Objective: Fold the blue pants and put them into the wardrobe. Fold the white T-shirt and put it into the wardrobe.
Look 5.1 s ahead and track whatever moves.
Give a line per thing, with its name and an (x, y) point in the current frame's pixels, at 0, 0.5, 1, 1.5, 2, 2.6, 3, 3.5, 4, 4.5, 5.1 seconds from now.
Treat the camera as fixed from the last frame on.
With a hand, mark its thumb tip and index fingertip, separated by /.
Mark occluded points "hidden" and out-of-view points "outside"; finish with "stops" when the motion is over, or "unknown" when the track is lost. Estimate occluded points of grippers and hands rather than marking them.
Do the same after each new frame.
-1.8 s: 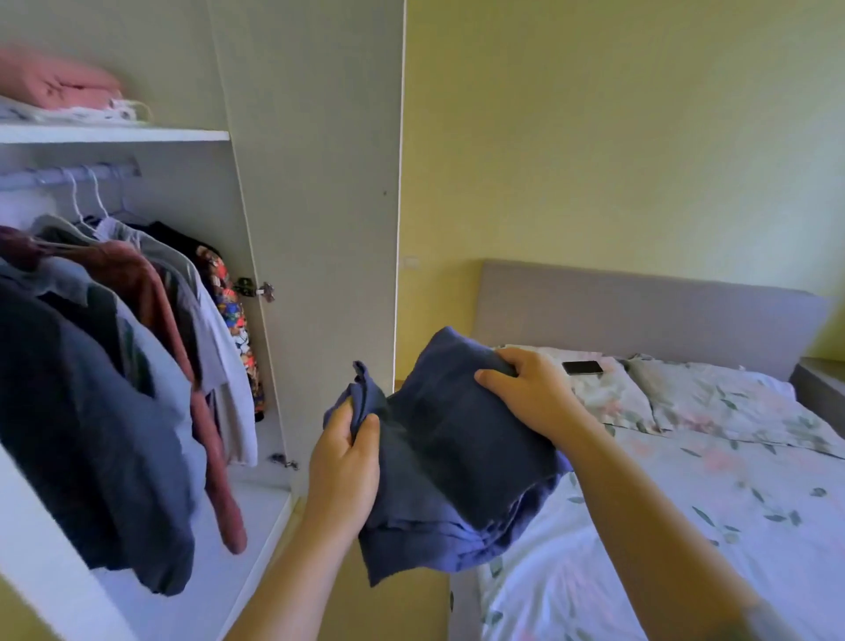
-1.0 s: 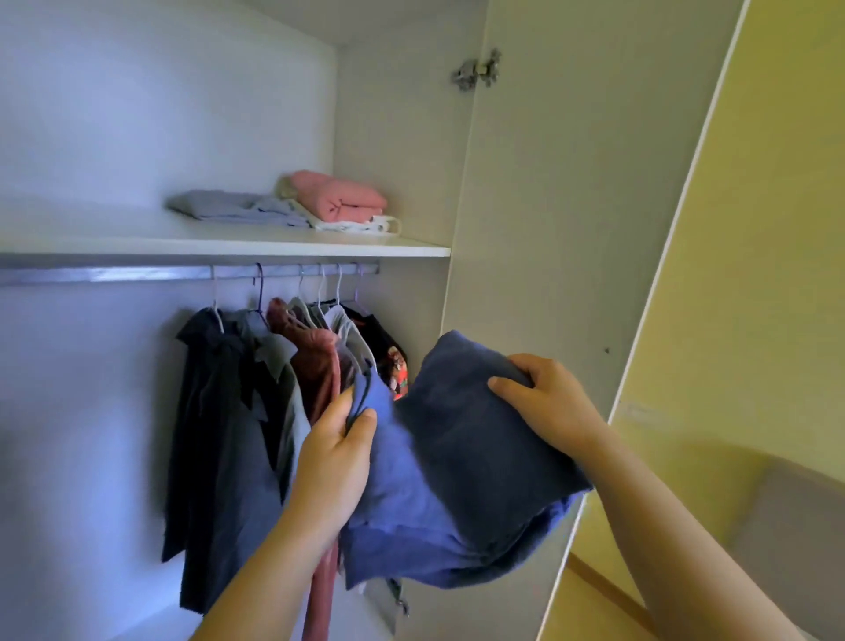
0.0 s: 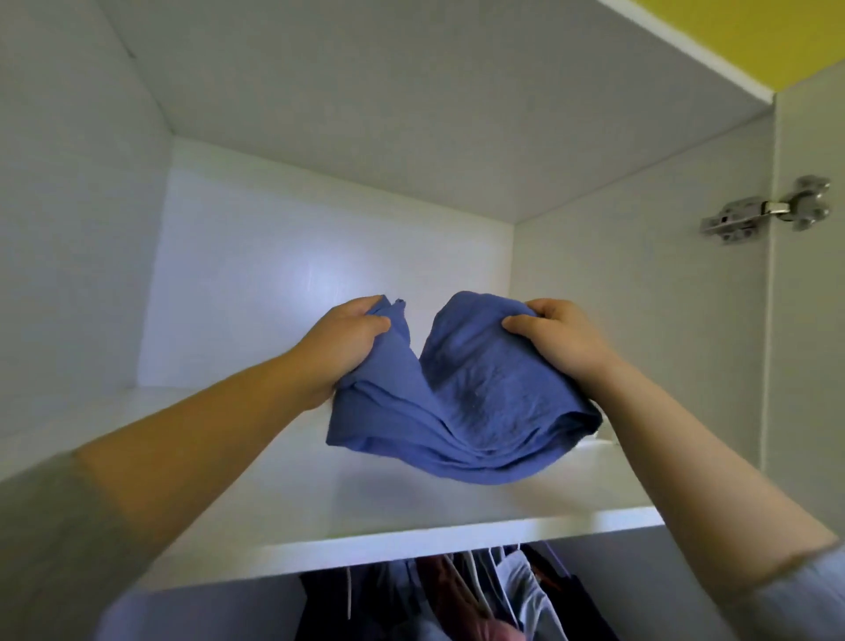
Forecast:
blue folded pants: (462, 394) (402, 329) (404, 322) (390, 381) (395, 385) (439, 362) (439, 362) (439, 362) hidden hidden hidden
left hand: (384, 322)/(404, 312) (332, 285)/(341, 262) (359, 276)/(364, 270) (334, 373)/(334, 365) (368, 370)/(357, 374) (420, 342)/(419, 335) (440, 407)/(446, 391) (411, 575)/(381, 525) unknown
right hand: (510, 317)/(512, 330) (442, 298)/(446, 308) (434, 296)/(441, 303) (429, 366)/(434, 364) (413, 356)/(415, 360) (477, 335)/(465, 337) (504, 384)/(493, 380) (455, 447)/(442, 442) unknown

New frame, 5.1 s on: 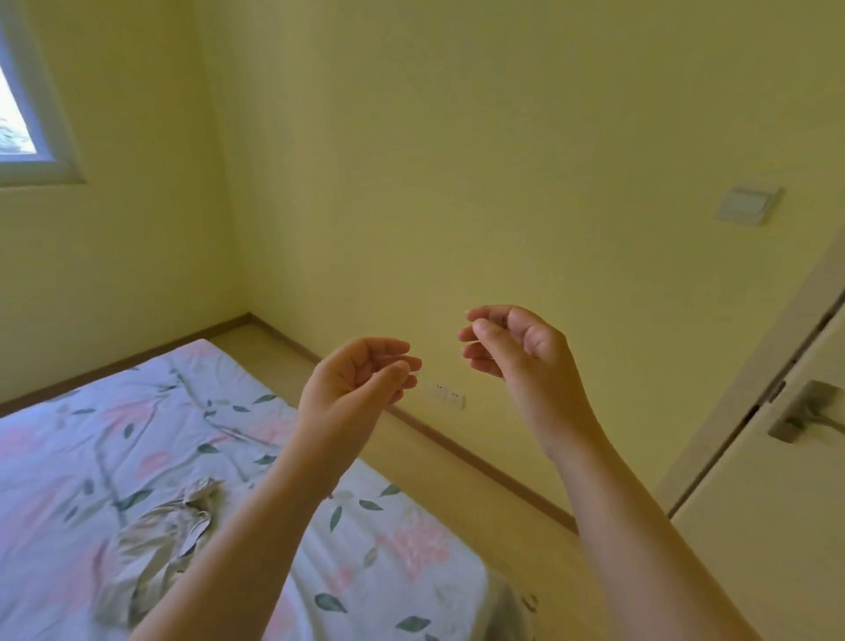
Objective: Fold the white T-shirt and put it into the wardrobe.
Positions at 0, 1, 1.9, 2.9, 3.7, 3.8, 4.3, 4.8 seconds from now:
white T-shirt: (158, 549) (158, 549) (158, 549) (158, 549) (158, 549) (158, 549) (166, 539) (178, 531)
left hand: (399, 363)/(410, 347) (422, 328)/(420, 321) (444, 289)/(439, 286) (280, 303)/(278, 300) (233, 359)/(227, 358) (234, 367)/(230, 369) (236, 431)/(228, 430) (231, 455)/(223, 455)
right hand: (481, 322)/(466, 318) (443, 304)/(438, 304) (450, 268)/(447, 268) (278, 278)/(274, 280) (196, 351)/(191, 359) (190, 370)/(183, 379) (172, 470)/(154, 482) (162, 473)/(168, 459)

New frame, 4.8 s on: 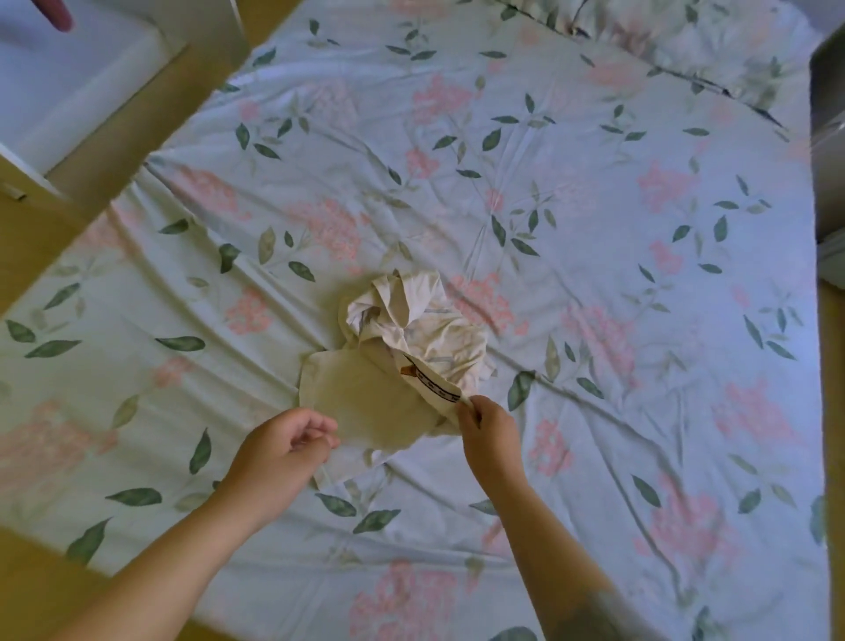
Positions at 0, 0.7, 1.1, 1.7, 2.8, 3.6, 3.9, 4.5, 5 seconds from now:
white T-shirt: (399, 363) (705, 378) hidden hidden hidden hidden hidden outside (705, 573)
left hand: (326, 442)/(338, 432) (551, 354)/(555, 292) unknown

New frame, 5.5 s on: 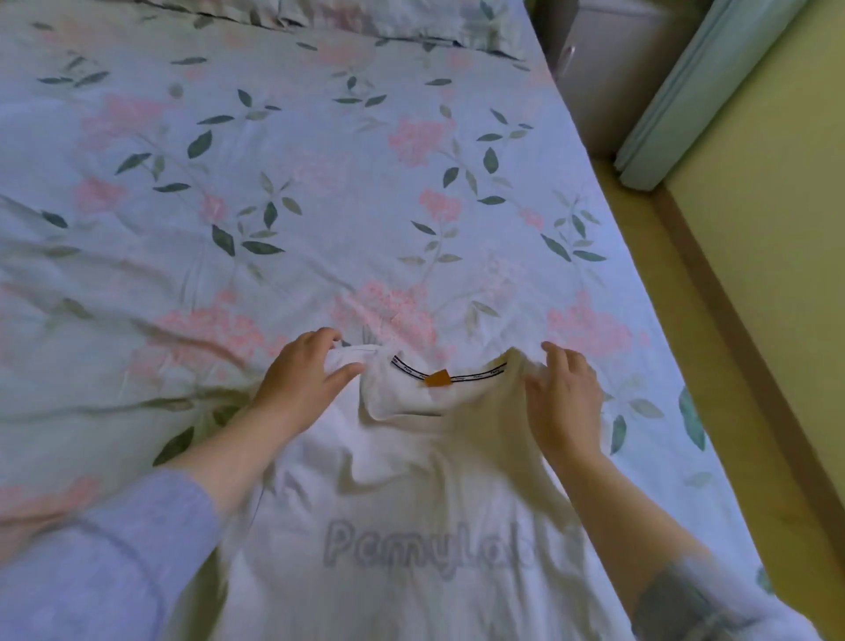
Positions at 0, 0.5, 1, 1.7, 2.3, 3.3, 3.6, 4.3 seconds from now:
white T-shirt: (429, 529) (426, 527) (381, 529) (372, 545) (311, 544) (320, 557) (348, 558) (315, 563)
left hand: (354, 359)/(338, 346) (238, 443)/(249, 442) (240, 426)/(250, 456) (256, 466)/(255, 465) (110, 489)/(113, 483) (147, 418)/(157, 431) (164, 410)/(172, 415) (161, 406)/(160, 399)
right hand: (533, 373)/(540, 351) (339, 409)/(343, 381) (361, 449)/(369, 440) (319, 425)/(329, 439) (219, 429)/(222, 403) (124, 546)/(149, 509) (133, 555)/(186, 493) (181, 531)/(170, 549)

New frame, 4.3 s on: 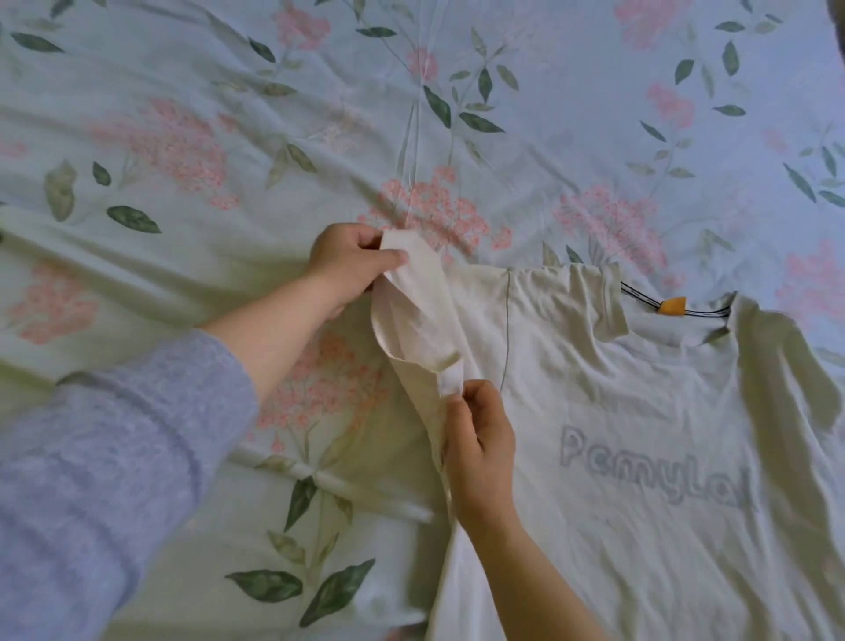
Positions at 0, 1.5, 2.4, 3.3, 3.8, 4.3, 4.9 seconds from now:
white T-shirt: (640, 469) (678, 507) (687, 522) (752, 525) (747, 533) (797, 485) outside
left hand: (404, 258)/(401, 249) (572, 271)/(559, 267) (752, 428)/(763, 428) (835, 408)/(803, 368) outside outside outside
right hand: (452, 400)/(448, 416) (524, 483)/(540, 515) outside outside outside outside outside

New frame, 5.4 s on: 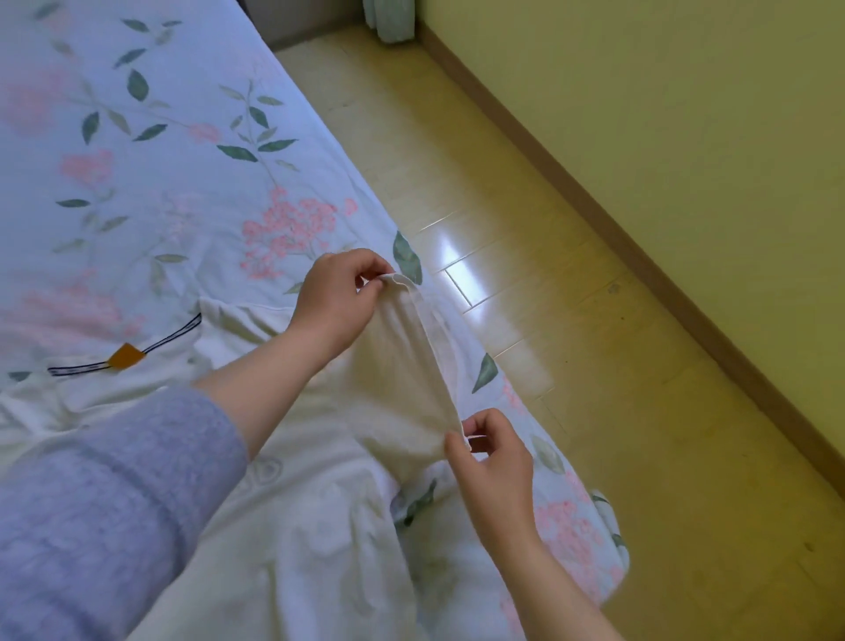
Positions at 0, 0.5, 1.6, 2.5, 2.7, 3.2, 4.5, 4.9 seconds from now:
white T-shirt: (251, 496) (139, 557) (141, 591) (157, 561) (164, 555) (222, 604) (148, 547) (175, 534)
left hand: (380, 276)/(392, 278) (114, 407)/(153, 366) (181, 499)/(155, 508) (331, 457)/(336, 454) (346, 442)/(343, 439) (347, 460)/(349, 439) (20, 472)/outside (51, 462)/outside
right hand: (450, 439)/(460, 444) (262, 562)/(264, 546) (318, 531)/(347, 557) (360, 599)/(376, 610) (392, 614)/outside outside (276, 330)/(273, 331) (275, 347)/(285, 337)

